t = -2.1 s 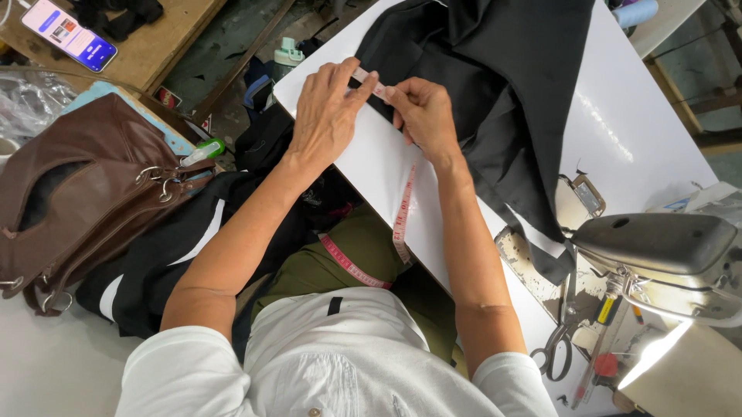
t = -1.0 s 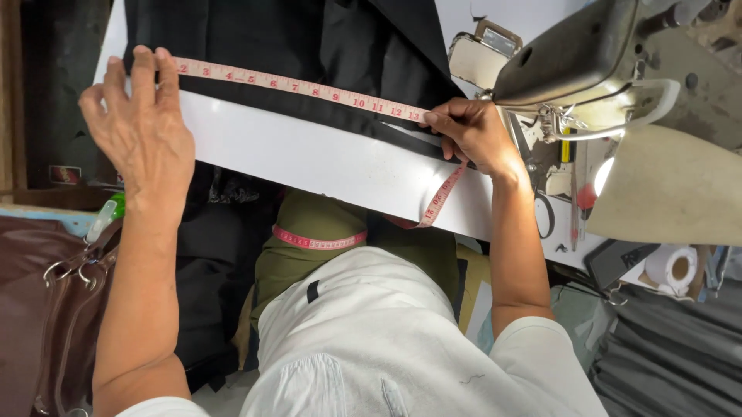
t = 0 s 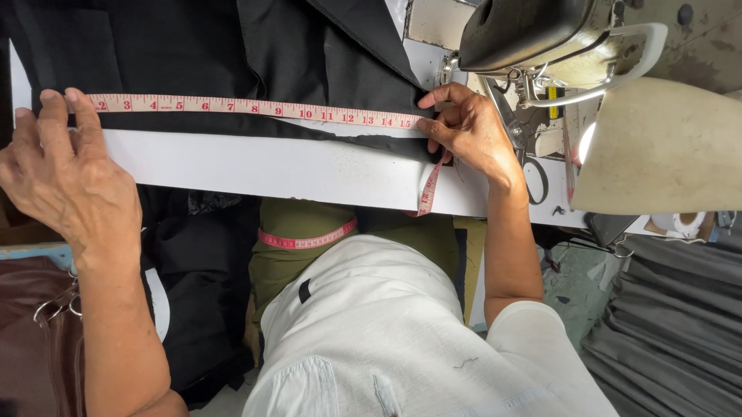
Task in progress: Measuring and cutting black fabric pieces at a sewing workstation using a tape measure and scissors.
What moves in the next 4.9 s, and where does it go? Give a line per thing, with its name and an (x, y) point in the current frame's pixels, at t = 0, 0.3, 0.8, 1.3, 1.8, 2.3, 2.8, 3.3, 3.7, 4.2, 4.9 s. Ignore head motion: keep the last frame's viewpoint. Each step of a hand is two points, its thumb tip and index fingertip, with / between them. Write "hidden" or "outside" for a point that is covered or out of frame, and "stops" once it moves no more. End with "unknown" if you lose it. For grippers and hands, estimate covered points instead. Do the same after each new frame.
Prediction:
pink tape measure: (304, 112) (306, 111) (308, 111) (307, 112) (305, 106) (305, 104) (318, 134) stops
left hand: (53, 128)/(69, 89) (55, 128)/(69, 87) (57, 129)/(72, 85) (58, 129)/(72, 86) (52, 115)/(69, 75) (52, 107)/(71, 68) (71, 130)/(96, 101) (72, 116)/(94, 95) stops
right hand: (418, 122)/(422, 110) (422, 120)/(422, 109) (420, 115)/(424, 111) (419, 116)/(423, 111) (417, 114)/(423, 112) (417, 114)/(424, 113) (426, 145)/(432, 147) stops

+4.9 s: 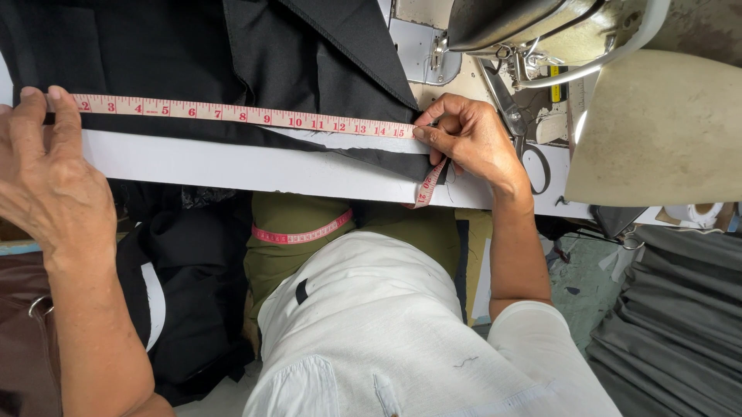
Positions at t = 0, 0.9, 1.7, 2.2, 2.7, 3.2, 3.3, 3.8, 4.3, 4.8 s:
white tailor's chalk: hidden hidden hidden hidden hidden hidden hidden hidden (554, 120) (538, 128)
left hand: (38, 109)/(59, 86) (36, 111)/(58, 88) (57, 141)/(35, 89) (59, 96)/(60, 117) (371, 142)/(389, 128) (389, 147)/(409, 127) (389, 145)/(409, 126) (410, 160)/(411, 129) stops
right hand: (416, 128)/(418, 132) (417, 129)/(419, 132) (416, 133)/(417, 132) (422, 131)/(424, 126) (422, 128)/(423, 127) (424, 131)/(422, 124) (430, 129)/(429, 122) (553, 147)/(556, 139) (542, 127)/(549, 123) (527, 128)/(532, 126)

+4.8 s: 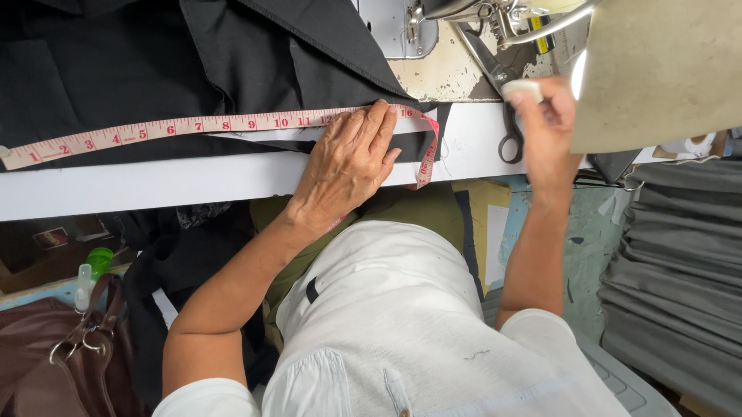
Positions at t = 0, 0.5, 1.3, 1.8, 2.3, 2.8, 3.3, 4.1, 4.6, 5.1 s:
pink tape measure: (281, 122) (281, 122) (285, 124) (286, 126) (286, 124) (282, 123) (363, 159) (272, 282) (274, 323) (319, 268)
white tailor's chalk: (522, 90) (428, 112) (406, 99) (403, 93) (403, 96) (424, 136) (545, 71) hidden hidden hidden
left hand: (397, 148)/(391, 110) (396, 148)/(390, 109) (388, 147)/(387, 118) (376, 141)/(382, 128) (377, 142)/(379, 126) (381, 129)/(398, 118) (407, 252)/(412, 248) (132, 354)/(171, 331) unknown
right hand: (511, 93)/(515, 89) (423, 116)/(426, 96) (410, 101)/(415, 86) (409, 97)/(412, 78) (408, 96)/(415, 84) (439, 137)/(450, 119) (548, 76)/(552, 92) (339, 294)/(331, 278) (332, 285)/(325, 273) (394, 213)/(391, 180)

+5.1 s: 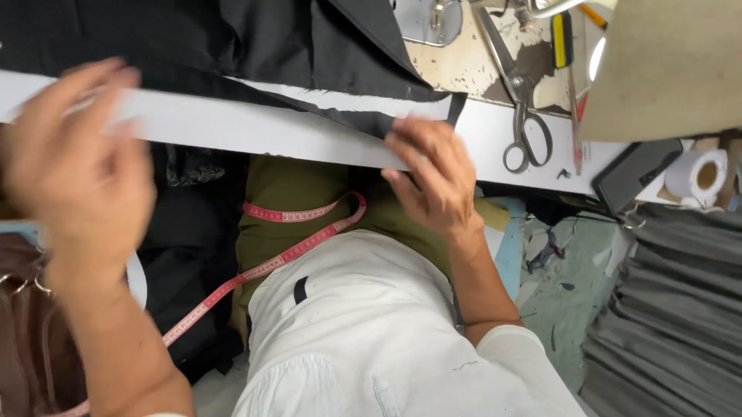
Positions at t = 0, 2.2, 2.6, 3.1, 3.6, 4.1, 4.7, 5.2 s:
black trousers: (232, 41) outside outside outside outside outside outside outside
left hand: (120, 108)/(129, 78) outside outside (419, 38)/(404, 16) outside (408, 3)/(407, 12) (403, 20)/(412, 16) (406, 17)/(422, 8)

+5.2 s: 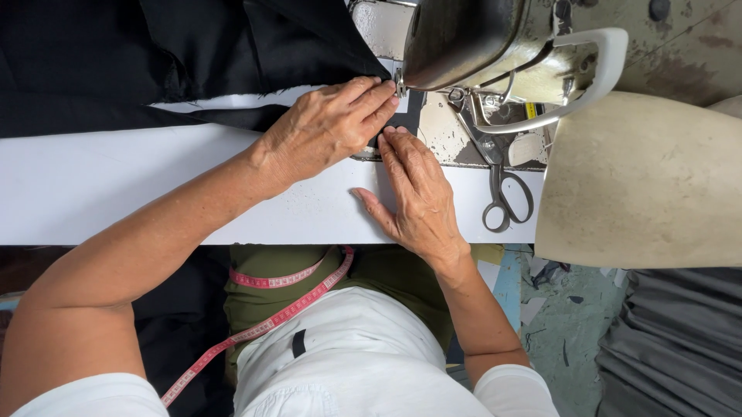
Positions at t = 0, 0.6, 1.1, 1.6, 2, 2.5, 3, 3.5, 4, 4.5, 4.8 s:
black trousers: (185, 58) (182, 53) (186, 52) (151, 42) (151, 49) (151, 49) (152, 56) (156, 74) (148, 82) (166, 94) (181, 100)
left hand: (372, 112)/(387, 103) (378, 128)/(389, 121) (375, 129)/(382, 118) (378, 142)/(382, 117) (381, 144)/(384, 119) (380, 144)/(383, 120) (376, 144)/(382, 122) (284, 176)/(292, 164) (236, 164)/(244, 161) (219, 163)/(198, 144) (213, 166)/(195, 149)
right hand: (355, 187)/(376, 140) (380, 164)/(389, 154) (380, 156)/(398, 113) (379, 154)/(393, 114) (381, 150)/(392, 115) (380, 150)/(390, 115) (386, 145)/(392, 117) (402, 143)/(403, 137) (391, 149)/(404, 149) (380, 159)/(393, 139) (384, 158)/(401, 142)

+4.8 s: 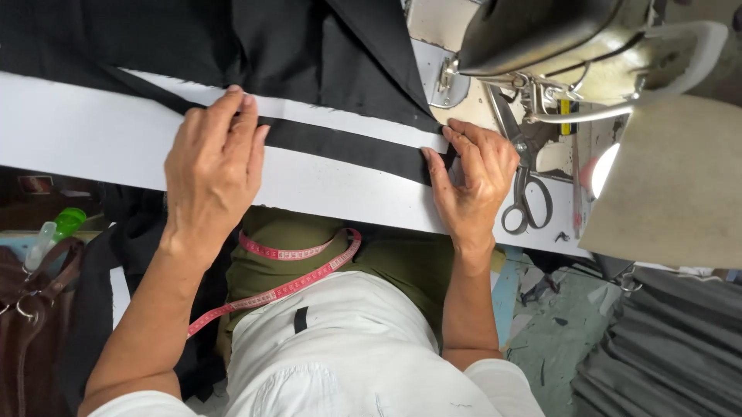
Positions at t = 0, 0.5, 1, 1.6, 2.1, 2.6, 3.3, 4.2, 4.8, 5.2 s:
black trousers: (243, 52) (246, 58) (235, 55) (232, 50) (213, 5) (213, 43) (209, 56) outside outside outside
left hand: (262, 123)/(247, 104) (295, 145)/(283, 106) (362, 375)/(363, 392) (331, 112)/(340, 94) (362, 118)/(363, 119) (353, 104)/(354, 100) (348, 105)/(347, 101) (432, 184)/(429, 160) (371, 191)/(349, 144) (321, 136)/(310, 135)
right hand: (424, 143)/(444, 130) (421, 153)/(441, 127) (429, 147)/(441, 124) (427, 144)/(433, 115) (428, 149)/(423, 127) (440, 127)/(439, 138) (435, 149)/(440, 124) (444, 145)/(449, 136) (369, 197)/(367, 188) (407, 200)/(408, 187)

